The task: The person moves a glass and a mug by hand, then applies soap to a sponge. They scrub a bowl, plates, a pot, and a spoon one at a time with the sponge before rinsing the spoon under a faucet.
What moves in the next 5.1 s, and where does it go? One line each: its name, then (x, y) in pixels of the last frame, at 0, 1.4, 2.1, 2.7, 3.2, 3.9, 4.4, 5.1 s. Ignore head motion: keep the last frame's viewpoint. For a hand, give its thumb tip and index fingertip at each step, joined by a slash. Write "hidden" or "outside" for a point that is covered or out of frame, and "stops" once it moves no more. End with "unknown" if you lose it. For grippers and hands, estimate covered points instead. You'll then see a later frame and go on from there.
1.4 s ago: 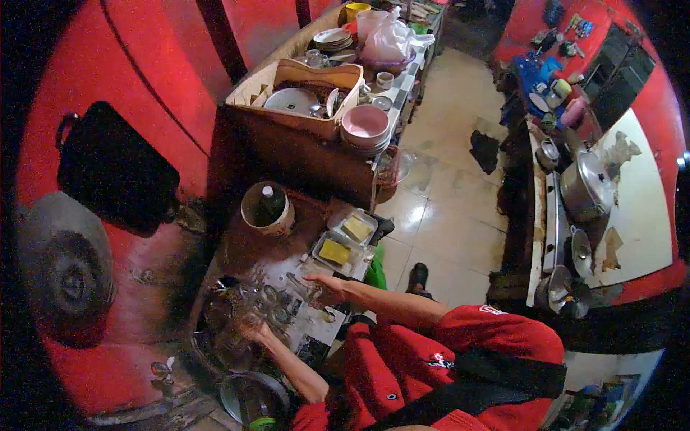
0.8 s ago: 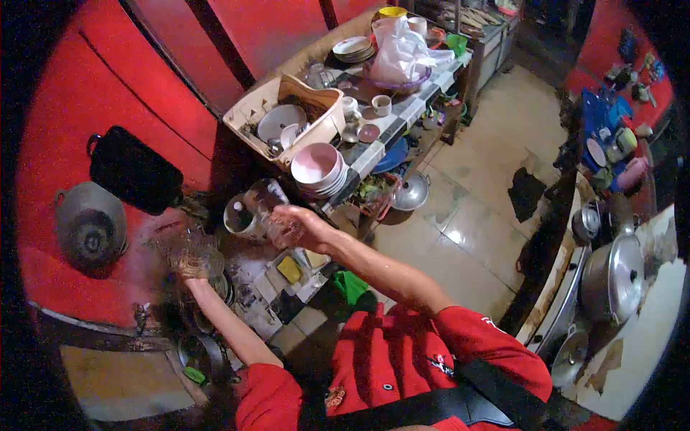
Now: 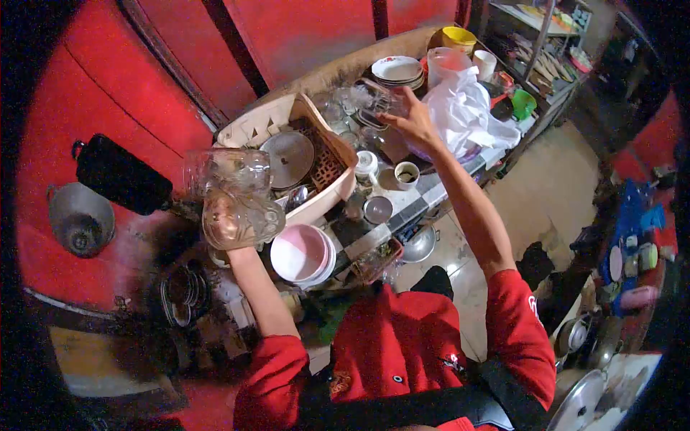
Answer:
clear glass mug: (372, 105) hidden (355, 109) hidden hidden hidden hidden hidden
large patterned glass mug: (244, 220) (340, 122) (325, 131) (354, 100) (358, 119) (354, 110) (361, 118) (362, 97)
clear glass mug: (239, 172) (352, 78) (376, 105) stops
clear glass mug: (207, 175) (307, 83) (315, 90) (357, 71) (369, 64) (364, 80) (361, 89) (361, 89)
clear glass mug: hidden hidden (330, 102) (328, 74) (342, 91) (348, 78) (390, 67) (391, 83)
clear glass mug: hidden hidden hidden hidden (360, 89) (367, 88) (372, 87) (382, 70)
left hand: (207, 202)/(214, 189) (307, 104)/(318, 95) (293, 117)/(301, 110) (319, 84)/(328, 78) (323, 100)/(337, 89) (317, 95)/(334, 80) (327, 96)/(345, 92) (333, 72)/(349, 77)
right hand: (382, 110)/(399, 89) (354, 81)/(353, 61) (374, 103)/(371, 91) (361, 65)/(358, 61) (367, 67)/(361, 52) (367, 72)/(356, 75) (399, 70)/(385, 59) (385, 57)/(372, 72)

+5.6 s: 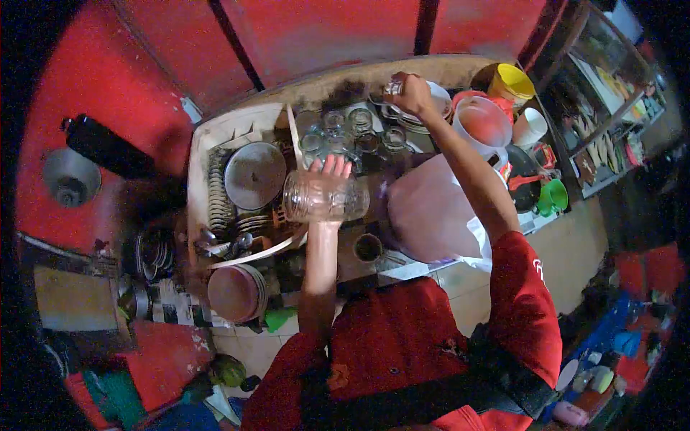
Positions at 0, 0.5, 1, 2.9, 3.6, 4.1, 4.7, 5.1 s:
large patterned glass mug: (326, 197) (323, 223) (342, 144) (300, 237) hidden hidden hidden hidden
clear glass mug: (395, 91) (380, 110) (375, 119) hidden hidden hidden hidden hidden
clear plastic soap container: hidden hidden hidden hidden (237, 304) (237, 304) (239, 305) (253, 303)
left hand: (302, 172)/(315, 155) (302, 213)/(314, 202) (335, 154)/(340, 148) (314, 371)/(308, 363) (230, 398)/(228, 393) (171, 353)/(169, 348) (129, 286)/(130, 281) (161, 322)/(163, 318)
right hand: (386, 94)/(396, 76) (381, 124)/(376, 108) (355, 175)/(342, 131) (291, 250)/(284, 218) (235, 357)/(236, 356) (217, 318)/(221, 315) (239, 316)/(241, 319) (252, 318)/(259, 319)

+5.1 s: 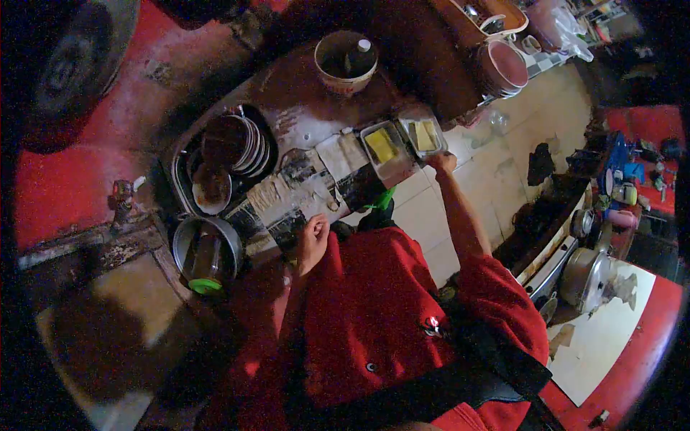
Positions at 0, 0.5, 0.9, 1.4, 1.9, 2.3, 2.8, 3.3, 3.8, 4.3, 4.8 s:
yellow sponge: (379, 145) (379, 145) (379, 145) (379, 145) (382, 139) (388, 145) (388, 142) (267, 171) (260, 169) (292, 153) (287, 100)
dark brown glass plate: (226, 140) (226, 140) (226, 140) (226, 140) (226, 140) (226, 140) (226, 142) (216, 184) (293, 183) (300, 178) (267, 139)
left hand: (327, 219)/(324, 212) (410, 176)/(412, 154) (420, 175)/(419, 146) (417, 174)/(419, 155) (314, 233)/(309, 225) (235, 175)/(229, 175) (216, 157)/(207, 161) (223, 191)/(210, 191) (287, 204)/(288, 196) (302, 198)/(301, 194) (242, 151)/(254, 139)
right hand: (434, 150)/(437, 150) (442, 156)/(446, 149) (443, 159)/(454, 144) (440, 152)/(440, 148) (379, 151)/(375, 133) (374, 153)/(373, 136) (375, 152)/(375, 133) (269, 177)/(267, 163) (275, 175)/(268, 169) (300, 160)/(293, 151) (270, 125)/(280, 100)

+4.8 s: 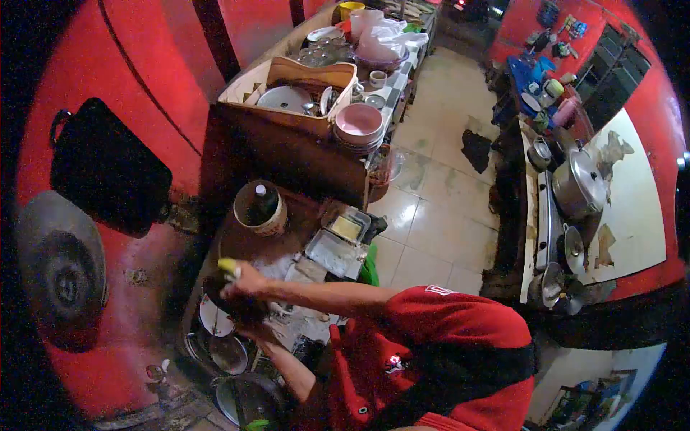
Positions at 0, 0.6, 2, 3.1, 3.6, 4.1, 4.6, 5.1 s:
yellow sponge: (229, 266) (227, 287) (322, 252) (257, 335) (252, 309) (233, 249) (238, 311) (281, 315)
dark brown glass plate: (235, 298) (255, 303) (290, 300) stops
white floral bowl: (216, 316) (216, 316) (221, 313) (249, 327) (263, 304) (235, 291) (237, 291) (275, 343)
left hand: (224, 315)/(228, 303) (236, 316)/(235, 303) (230, 324)/(226, 330) (254, 346)/(252, 337) (247, 319)/(252, 312) (244, 316)/(241, 307) (255, 309)/(248, 305) (264, 337)/(253, 336)
right hand: (225, 289)/(222, 269) (229, 293)/(226, 284) (323, 259)/(320, 246) (263, 333)/(249, 328) (261, 315)/(247, 305) (227, 269)/(228, 256) (242, 309)/(229, 303) (278, 324)/(279, 314)

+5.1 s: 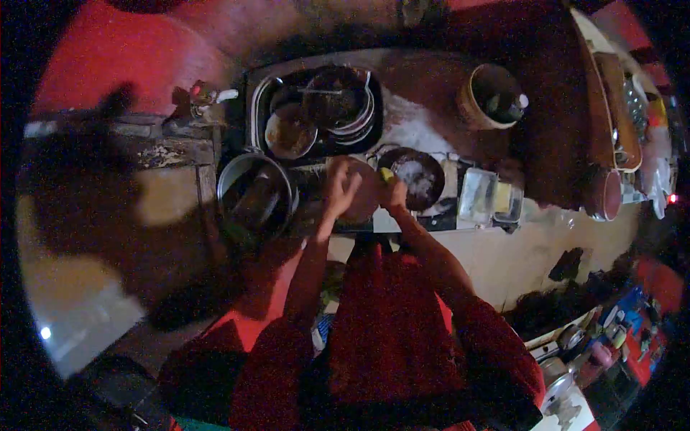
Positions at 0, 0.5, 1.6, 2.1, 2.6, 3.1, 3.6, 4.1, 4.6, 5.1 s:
yellow sponge: (386, 175) (477, 187) (339, 153) (352, 173) (368, 198) (459, 141) (432, 166) (448, 194) (474, 190) (360, 150)
white floral bowl: (355, 190) (333, 191) stops
dark brown glass plate: (335, 97) (339, 97) (346, 189) (368, 187) (382, 190) (401, 154) (419, 165) (410, 184) stops
white floral bowl: hidden hidden (341, 106) (341, 106) (341, 106) (341, 106) (341, 106) (341, 106) (341, 110) (361, 175)
left hand: (356, 177)/(346, 162) (315, 109)/(302, 108) (348, 205)/(317, 190) (365, 213)/(346, 189) (357, 188)/(362, 182) (359, 153)/(372, 137) (403, 182)/(403, 178) (355, 145)/(343, 130) (327, 124)/(319, 121) (359, 195)/(346, 174)
right hand: (377, 179)/(386, 172) (474, 190)/(481, 180) (349, 176)/(342, 160) (380, 191)/(373, 174) (377, 219)/(373, 187) (433, 145)/(450, 137) (430, 166)/(437, 147) (428, 195)/(436, 189) (467, 197)/(472, 187) (360, 164)/(365, 147)

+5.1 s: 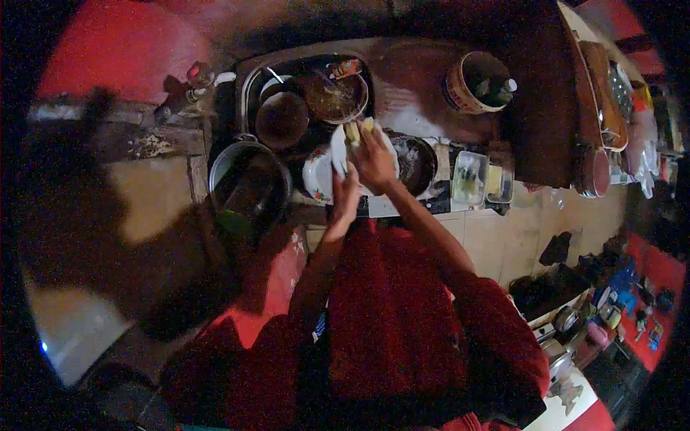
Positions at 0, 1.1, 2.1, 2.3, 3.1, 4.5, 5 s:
yellow sponge: (358, 130) (462, 103) (359, 139) (353, 146) (470, 174) (399, 146) (429, 112)
white floral bowl: (362, 153) (409, 135) (335, 172) (338, 175) (331, 175) stops
brown glass plate: (333, 93) (333, 93) (333, 93) (333, 93) (316, 99) (379, 153) (402, 147)
left hand: (359, 174)/(345, 154) (374, 145)/(380, 133) (349, 179)/(337, 160) (321, 132)/(311, 127) (303, 104)/(293, 94) (343, 150)/(367, 144) (381, 152)/(376, 141)
right hand: (358, 144)/(363, 128) (438, 112)/(447, 97) (354, 147)/(357, 140) (349, 154)/(355, 149) (464, 174)/(471, 168) (385, 174)/(391, 143) (412, 123)/(421, 109)

